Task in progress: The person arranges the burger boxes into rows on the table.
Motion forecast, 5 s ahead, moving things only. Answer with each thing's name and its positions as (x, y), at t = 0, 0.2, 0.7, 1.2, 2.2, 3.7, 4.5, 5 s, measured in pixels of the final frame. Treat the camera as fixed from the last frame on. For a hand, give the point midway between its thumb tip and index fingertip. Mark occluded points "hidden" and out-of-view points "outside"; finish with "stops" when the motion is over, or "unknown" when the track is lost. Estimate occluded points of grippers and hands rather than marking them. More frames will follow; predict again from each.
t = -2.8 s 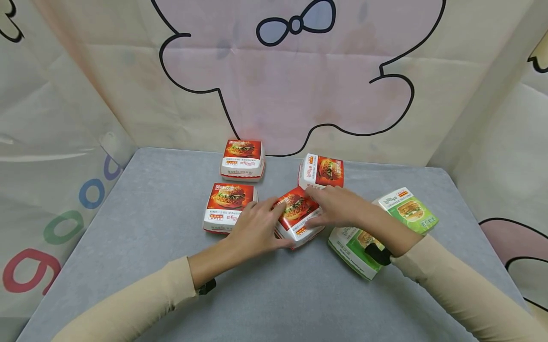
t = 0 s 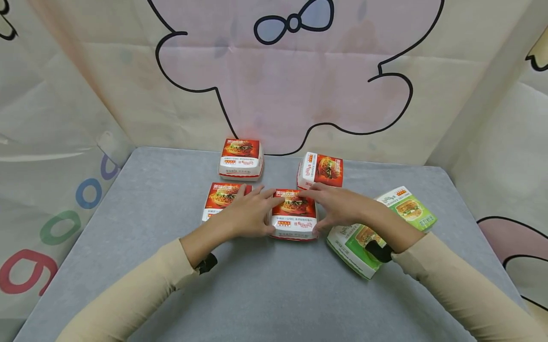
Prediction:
right hand: (308, 214) (309, 214) (309, 213) (318, 187) (335, 162) (334, 174) (333, 169) (331, 170)

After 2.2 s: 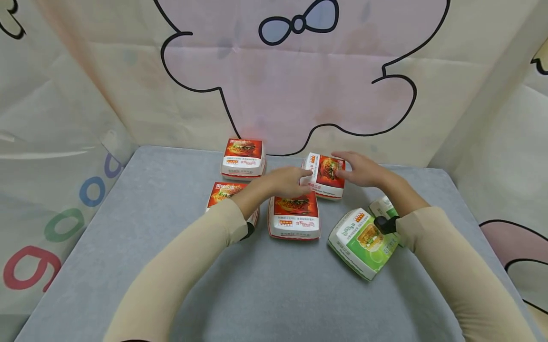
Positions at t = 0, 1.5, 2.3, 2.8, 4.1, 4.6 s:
red burger box: (324, 176) (324, 173) (322, 171) (319, 171) (312, 167) (305, 165)
left hand: (317, 181) (321, 183) (313, 172) (312, 176) (309, 175) (307, 174)
right hand: (338, 164) (336, 175) (336, 171) (334, 171) (323, 171) (319, 169)

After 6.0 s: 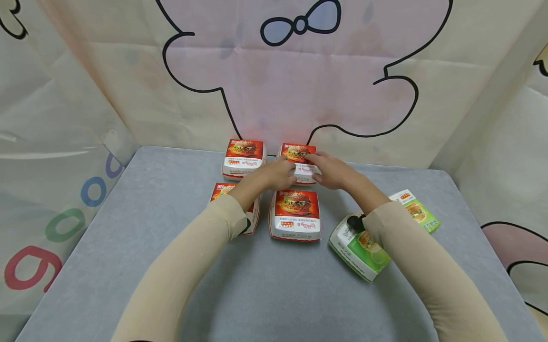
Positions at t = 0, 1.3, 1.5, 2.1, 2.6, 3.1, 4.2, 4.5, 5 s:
green burger box: (362, 246) (362, 246) (362, 246) (367, 244) (368, 243) (366, 241) (363, 235) stops
left hand: (300, 173) (342, 215) (349, 229) (354, 248) (358, 254) (357, 256) (361, 250) (358, 243) (360, 251)
right hand: (312, 167) (351, 206) (352, 211) (355, 215) (356, 214) (364, 212) (364, 215) (363, 215) (370, 210)

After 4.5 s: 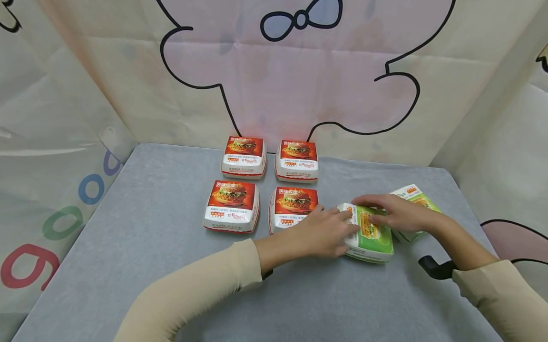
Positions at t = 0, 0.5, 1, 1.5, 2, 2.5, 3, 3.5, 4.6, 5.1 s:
green burger box: (365, 232) (364, 231) (364, 228) (364, 227) (364, 227) (362, 225) (360, 221) (359, 219) stops
right hand: (364, 213) (370, 208) (379, 210) (376, 215) (374, 211) (372, 210) (377, 210) (376, 212) (371, 206) (371, 207)

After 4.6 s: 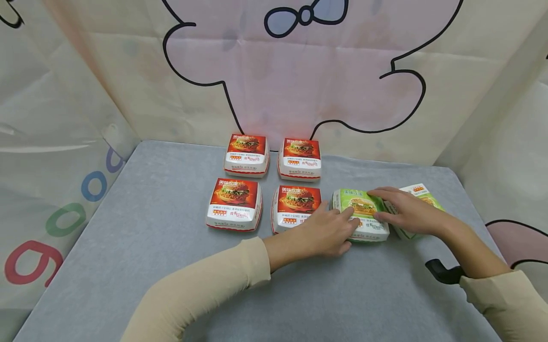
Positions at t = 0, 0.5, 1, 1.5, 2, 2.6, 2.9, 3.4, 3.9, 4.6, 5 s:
green burger box: (414, 209) (414, 209) (414, 209) (414, 209) (414, 207) (405, 193) (397, 186) (388, 180) (383, 176) (379, 173) (376, 171)
left hand: (360, 235) (360, 234) (361, 235) (363, 228) (368, 203) (362, 187) (364, 183) (365, 171) (370, 169) (370, 173) (369, 180)
right hand: (374, 206) (375, 206) (383, 201) (415, 203) (421, 209) (410, 195) (403, 189) (395, 184) (390, 181) (385, 180) (383, 178)

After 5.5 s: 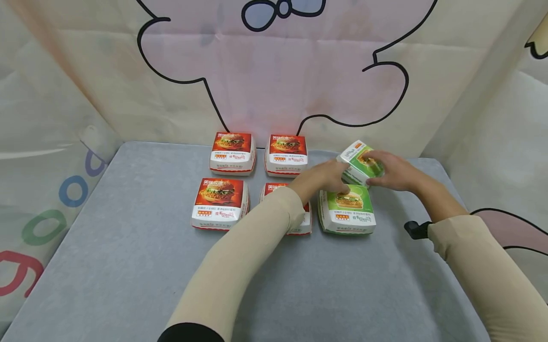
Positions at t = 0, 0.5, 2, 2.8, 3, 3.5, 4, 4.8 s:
green burger box: (360, 162) (359, 162) (356, 161) (350, 159) stops
left hand: (356, 178) (353, 170) (354, 170) (352, 171) (351, 172) (350, 170) (346, 162) (345, 168)
right hand: (369, 170) (366, 169) (370, 161) (368, 158) (368, 159) (367, 162) (367, 162) (362, 163)

